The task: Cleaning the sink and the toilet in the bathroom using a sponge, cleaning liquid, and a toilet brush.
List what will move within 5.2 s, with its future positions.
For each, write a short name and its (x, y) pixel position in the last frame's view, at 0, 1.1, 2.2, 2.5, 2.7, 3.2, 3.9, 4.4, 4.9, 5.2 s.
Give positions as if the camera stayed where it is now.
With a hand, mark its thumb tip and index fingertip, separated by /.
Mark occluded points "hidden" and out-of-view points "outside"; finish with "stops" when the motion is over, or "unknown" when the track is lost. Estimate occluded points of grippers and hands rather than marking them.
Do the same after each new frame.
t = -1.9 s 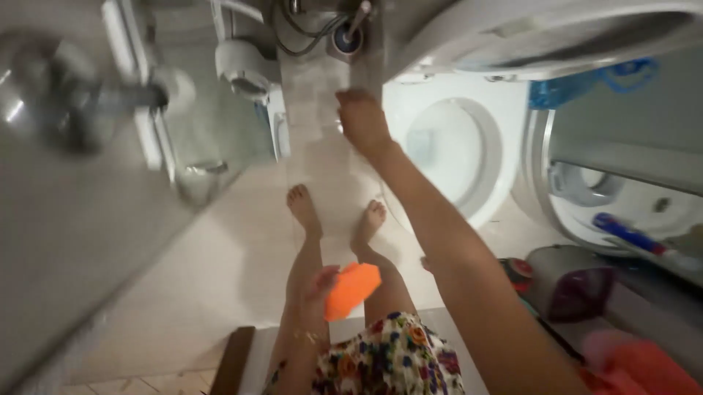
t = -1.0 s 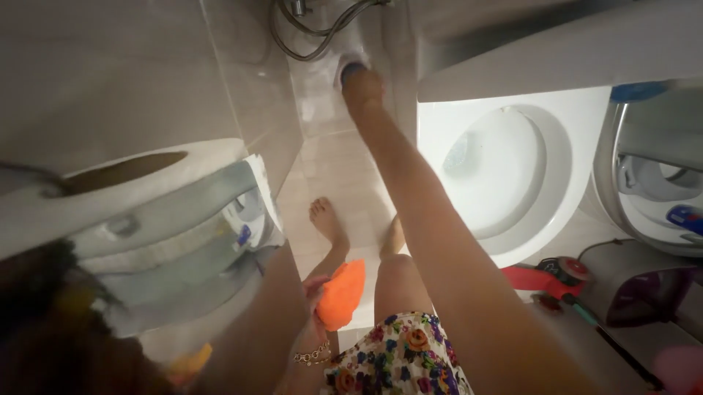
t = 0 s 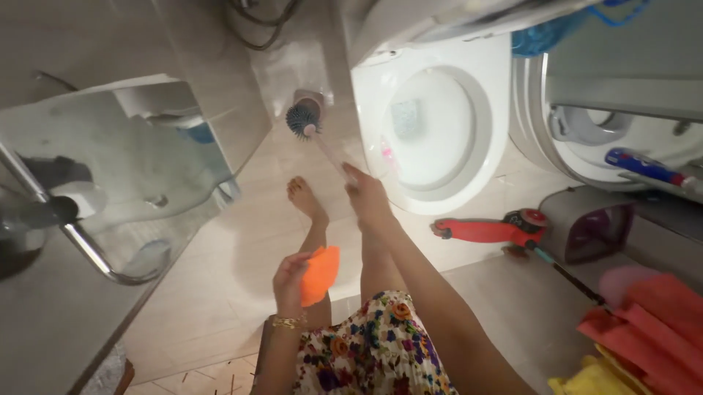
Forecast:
toilet brush with pink handle: (322, 146) (447, 123) (428, 140) (473, 166) (500, 133) (473, 199) (451, 131) (467, 120) (437, 201) (433, 199)
orange cleaning cloth: (320, 275) (312, 276) (323, 283) (339, 284) (351, 278) (339, 299) (355, 302) (343, 293) (354, 296) (349, 292)
pink toilet rim block: (388, 154) (388, 154) (388, 154) (388, 154) (388, 154) (388, 154) (388, 154) (388, 154) (427, 193) (425, 185)
left hand: (303, 265)/(304, 256) (282, 291)/(293, 270) (288, 293)/(297, 276) (306, 287)/(312, 271) (320, 279)/(327, 264) (311, 295)/(317, 279) (325, 294)/(331, 280) (316, 293)/(320, 279) (325, 288)/(330, 275) (324, 288)/(328, 274)
right hand: (351, 187)/(348, 164) (479, 153)/(469, 133) (446, 162)/(441, 151) (508, 189)/(493, 170) (534, 174)/(521, 150) (536, 180)/(536, 175) (475, 155)/(473, 145) (468, 156)/(467, 148) (450, 217)/(447, 204) (442, 221)/(440, 205)

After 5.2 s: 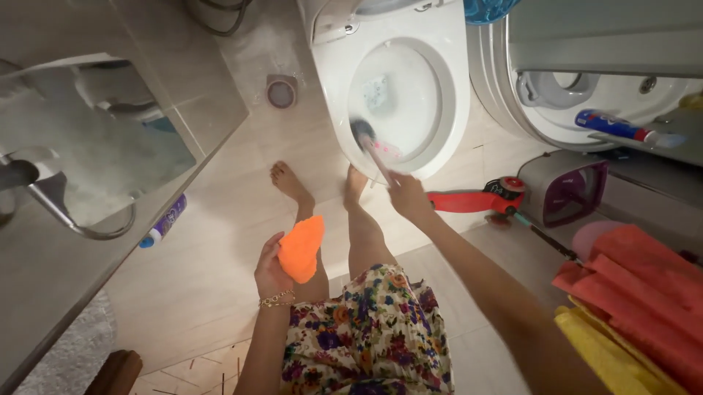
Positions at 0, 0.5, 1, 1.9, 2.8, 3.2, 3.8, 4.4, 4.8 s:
toilet brush with pink handle: (375, 157) (429, 112) (395, 172) (383, 167) (436, 154) (448, 135) (426, 169) (392, 174) (369, 138)
orange cleaning cloth: (301, 249) (301, 257) (302, 254) (308, 258) (308, 266) (309, 272) (299, 270) stops
pink toilet rim block: (383, 148) (377, 102) stops
left hand: (274, 246)/(280, 234) (272, 254)/(277, 242) (278, 252)/(283, 241) (287, 252)/(291, 242) (288, 255)/(291, 245) (292, 258)/(293, 250) (279, 259)/(282, 249) stops
right hand: (387, 178)/(386, 164) (451, 149)/(445, 129) (413, 205)/(411, 186) (413, 200)/(409, 179) (442, 206)/(441, 178) (470, 180)/(461, 155) (452, 193)/(445, 172) (415, 208)/(411, 182) (384, 169)/(385, 152)

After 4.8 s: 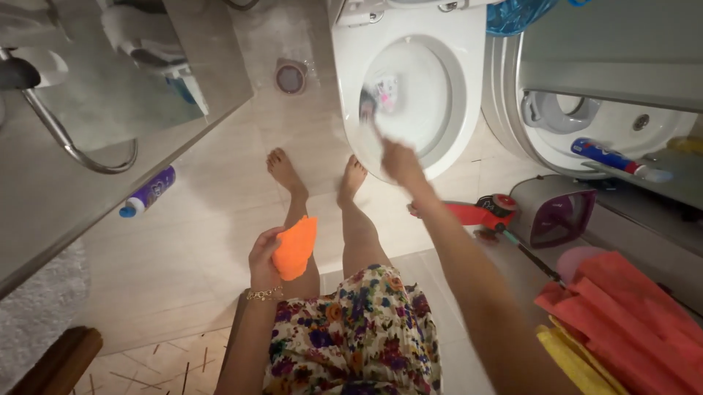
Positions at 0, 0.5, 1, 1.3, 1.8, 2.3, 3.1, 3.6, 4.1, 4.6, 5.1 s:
toilet brush with pink handle: (375, 128) (373, 123) (299, 117) (275, 86) (273, 64) stops
orange cleaning cloth: (293, 248) (296, 250) (281, 227) (261, 219) (343, 175) (391, 68) (392, 77) (397, 137) (384, 133) (398, 141) (435, 124)
pink toilet rim block: (387, 95) (387, 95) (387, 95) (387, 95) (387, 95) (387, 95) (389, 75) (407, 123) (400, 106) (403, 117) (420, 102)
left hand: (277, 241)/(279, 230) (281, 237)/(283, 227) (264, 226)/(265, 211) (247, 224)/(243, 206) (302, 185)/(296, 168) (279, 206)/(272, 190) (277, 201)/(272, 187) (275, 227)/(266, 216) (253, 267)/(241, 258) (252, 287)/(238, 276) (258, 295)/(249, 288)
right hand: (390, 158)/(392, 141) (393, 150)/(396, 133) (322, 157)/(318, 132) (269, 106)/(277, 102) (347, 173)/(348, 160) (405, 62)/(399, 61) (391, 72)/(396, 72) (393, 135)/(401, 127) (387, 141)/(389, 127) (406, 142)/(405, 127) (431, 128)/(435, 116)

